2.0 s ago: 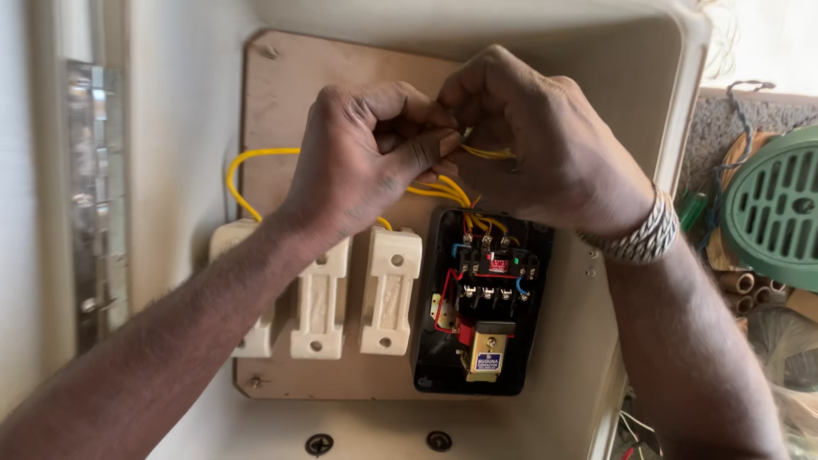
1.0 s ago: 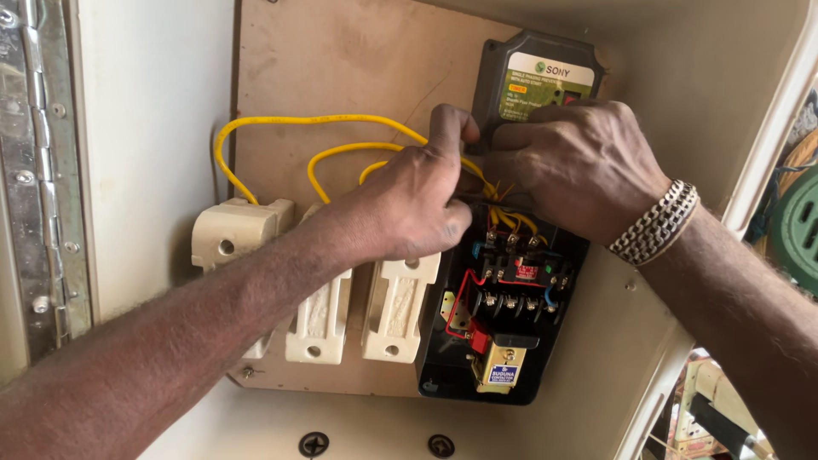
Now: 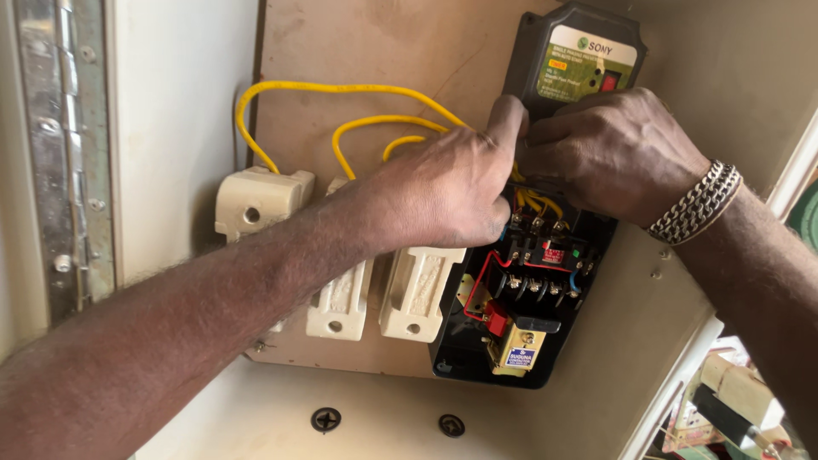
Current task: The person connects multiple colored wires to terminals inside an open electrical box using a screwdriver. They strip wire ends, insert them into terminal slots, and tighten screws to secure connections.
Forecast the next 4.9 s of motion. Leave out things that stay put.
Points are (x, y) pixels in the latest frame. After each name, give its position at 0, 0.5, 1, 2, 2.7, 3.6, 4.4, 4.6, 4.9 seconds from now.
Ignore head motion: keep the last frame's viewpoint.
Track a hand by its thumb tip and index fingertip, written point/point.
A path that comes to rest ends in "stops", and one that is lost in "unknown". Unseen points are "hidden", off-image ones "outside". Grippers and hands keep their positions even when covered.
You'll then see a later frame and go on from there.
thin yellow wires: (524, 194) (525, 193) (529, 195) (525, 193) (538, 204) (527, 194) (550, 212) (553, 212) (557, 217)
left hand: (487, 196)/(499, 127) (479, 242)/(476, 223) (475, 238)/(469, 227) (486, 226)/(476, 213) (505, 219)/(502, 218) (503, 223)/(503, 215) (518, 195)/(495, 213) (517, 188)/(499, 205) (527, 189)/(503, 208)
right hand: (562, 173)/(523, 160) (550, 168)/(506, 147) (540, 179)/(514, 170) (536, 164)/(511, 148) (542, 164)/(532, 154) (530, 150)/(530, 149) (542, 169)/(559, 167) (540, 157)/(560, 159) (549, 141)/(558, 144)

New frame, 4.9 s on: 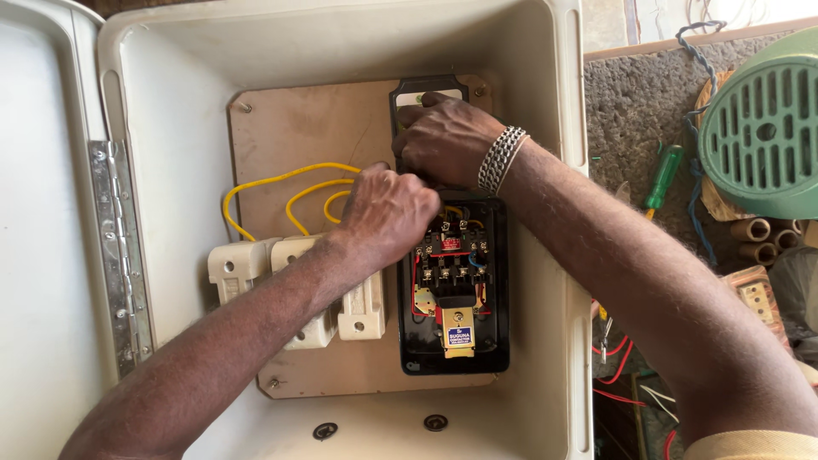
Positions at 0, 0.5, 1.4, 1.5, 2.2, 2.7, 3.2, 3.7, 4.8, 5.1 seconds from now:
thin yellow wires: (450, 211) (457, 209) (380, 251) (349, 263) (389, 277) (396, 315) (398, 325) (415, 319) (420, 319) (412, 309)
left hand: (416, 197)/(406, 216) (424, 203)/(417, 212) (334, 269)/(339, 269) (301, 282)/(299, 285) (380, 243)/(379, 223) (393, 300)/(392, 283) (388, 321)/(395, 301) (408, 346)/(405, 332) (409, 346)/(408, 338) (277, 238)/(282, 243)
right hand: (419, 160)/(426, 160) (417, 166)/(431, 165) (433, 126)/(425, 127) (431, 126)/(423, 127) (417, 256)/(406, 225) (518, 271)/(502, 264) (549, 283)/(524, 300) (439, 316)/(446, 318) (437, 331)/(434, 317) (474, 323)/(466, 317)

